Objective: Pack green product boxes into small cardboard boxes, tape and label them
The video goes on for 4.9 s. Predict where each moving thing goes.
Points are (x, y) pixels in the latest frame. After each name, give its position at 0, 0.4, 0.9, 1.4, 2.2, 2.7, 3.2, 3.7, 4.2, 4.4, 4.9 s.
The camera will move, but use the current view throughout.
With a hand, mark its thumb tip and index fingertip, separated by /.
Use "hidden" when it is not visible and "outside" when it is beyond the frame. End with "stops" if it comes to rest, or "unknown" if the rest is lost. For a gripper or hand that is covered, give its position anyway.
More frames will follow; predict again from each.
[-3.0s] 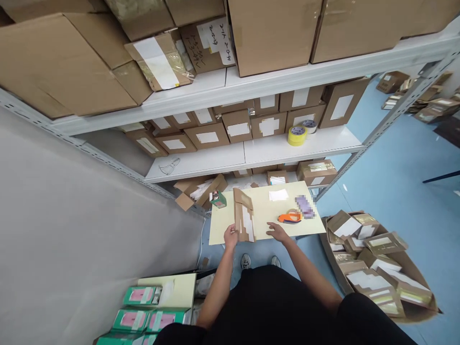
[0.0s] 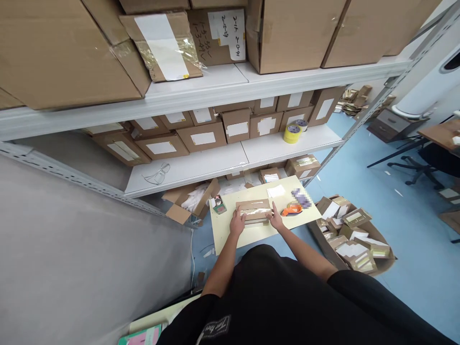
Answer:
small cardboard box: (254, 211) (253, 213) (253, 212) (256, 225) (257, 214) (258, 213) (259, 214) (257, 213) (261, 216) stops
orange tape dispenser: (291, 209) (291, 209) (291, 209) (291, 209) (291, 209) (290, 208) (279, 207) (266, 205) (265, 206) (264, 208) (263, 209)
left hand: (245, 214)/(240, 206) (244, 216)/(240, 208) (242, 214)/(239, 206) (245, 227)/(241, 219) (247, 213)/(243, 206) (250, 213)/(243, 208) (250, 213)/(245, 208) (251, 214)/(245, 209) (267, 208)/(262, 200) (262, 203)/(260, 202) (255, 200)/(254, 202)
right hand: (266, 214)/(270, 204) (267, 216)/(269, 206) (266, 216)/(268, 207) (269, 228)/(271, 219) (294, 219)/(292, 209) (294, 214)/(291, 211) unknown

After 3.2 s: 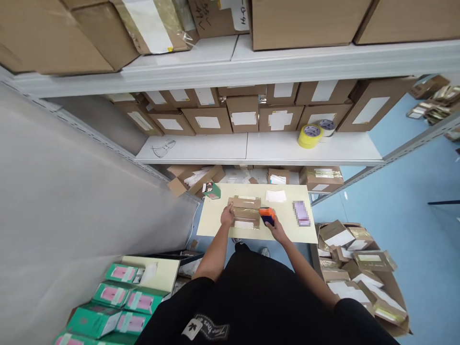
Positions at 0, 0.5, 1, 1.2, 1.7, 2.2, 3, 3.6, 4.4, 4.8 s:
orange tape dispenser: (268, 214) (252, 207) (250, 208) (249, 210) (245, 212) (247, 210) (246, 204) (242, 206) (240, 206) (238, 205)
left hand: (234, 209)/(232, 203) (234, 211)/(232, 204) (246, 212)/(244, 202) (240, 206)/(241, 204) (233, 200)/(235, 202) (229, 198)/(230, 200) (226, 199)/(228, 203) (224, 203)/(225, 207) unknown

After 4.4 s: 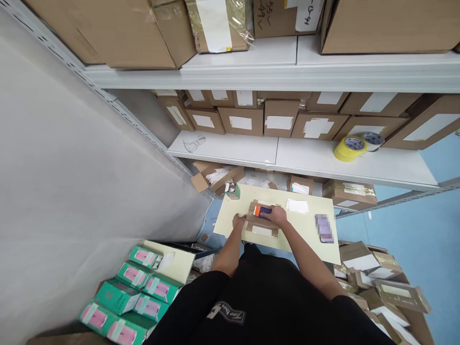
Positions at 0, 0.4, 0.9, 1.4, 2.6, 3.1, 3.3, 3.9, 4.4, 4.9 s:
small cardboard box: (263, 221) (262, 220) (263, 216) (264, 215) (264, 222) (265, 211) (265, 216) (267, 209) (268, 209) (266, 214)
orange tape dispenser: (262, 211) (261, 210) (295, 219) (293, 221) (303, 237) stops
right hand: (260, 213)/(268, 212) (258, 213)/(267, 211) (292, 220)/(302, 219) (291, 221)/(298, 220) (279, 217)/(283, 218) (284, 214)/(281, 212) (280, 226)/(280, 216) (283, 235)/(282, 219) (275, 215)/(269, 210) (275, 230)/(279, 212)

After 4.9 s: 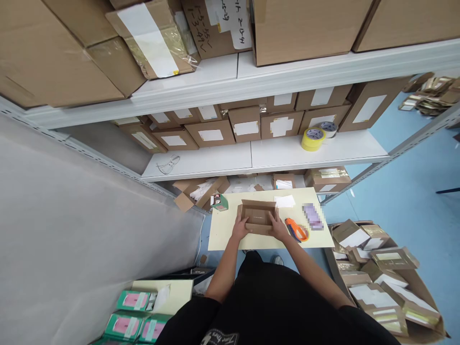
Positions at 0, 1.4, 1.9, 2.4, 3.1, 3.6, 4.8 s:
small cardboard box: (258, 217) (259, 234) (223, 309) outside outside outside outside
right hand: (269, 231)/(269, 211) (265, 221)/(262, 210) (228, 279)/(219, 266) outside outside unknown

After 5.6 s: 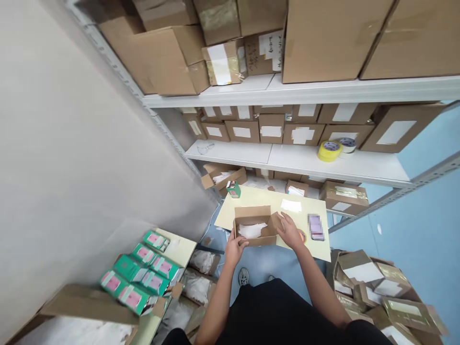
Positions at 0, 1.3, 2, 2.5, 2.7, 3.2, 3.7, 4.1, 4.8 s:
small cardboard box: (255, 226) (248, 203) (248, 203) (248, 203) (250, 202) (253, 204) (252, 222) (241, 252) outside
green product box: (234, 190) (229, 186) (233, 187) (255, 204) (255, 205) (255, 208) (254, 227) (244, 255) outside
white padding wad: (252, 230) (226, 190) (226, 190) hidden hidden hidden hidden hidden hidden
left hand: (246, 243)/(246, 239) (227, 183)/(224, 179) (221, 180)/(221, 174) (243, 193)/(244, 189) (245, 200)/(247, 194) (244, 217)/(247, 212) (245, 237)/(246, 235) (235, 271)/(236, 271) outside
right hand: (276, 226)/(275, 215) (228, 181)/(231, 180) (242, 185)/(246, 185) (266, 200)/(274, 197) (266, 200)/(276, 197) (260, 206)/(267, 199) (263, 223)/(266, 209) (250, 240)/(247, 227) outside

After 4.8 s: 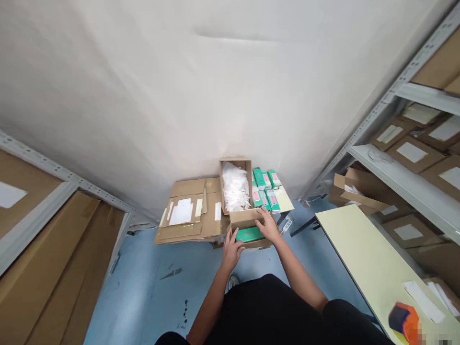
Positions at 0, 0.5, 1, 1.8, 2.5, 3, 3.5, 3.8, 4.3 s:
small cardboard box: (250, 230) (237, 226) (237, 222) (241, 229) (310, 238) (387, 264) (393, 239) (381, 233) (378, 237)
green product box: (249, 234) (238, 228) (238, 224) (243, 234) (309, 242) (381, 265) (385, 241) (377, 235) (375, 240)
white padding wad: hidden hidden hidden (242, 228) (309, 235) (384, 261) (391, 240) (382, 236) (379, 239)
left hand: (243, 246)/(244, 247) (229, 242)/(230, 244) (230, 237)/(231, 239) (236, 245)/(237, 247) (297, 247)/(298, 249) (358, 260)/(360, 262) (364, 235)/(365, 238) (357, 230)/(364, 225) (343, 230)/(361, 230)
right hand: (257, 221)/(255, 210) (244, 204)/(241, 196) (242, 199)/(240, 198) (254, 232)/(253, 219) (343, 255)/(346, 242) (418, 298)/(430, 291) (409, 267)/(424, 263) (394, 257)/(408, 255) (386, 261)/(408, 266)

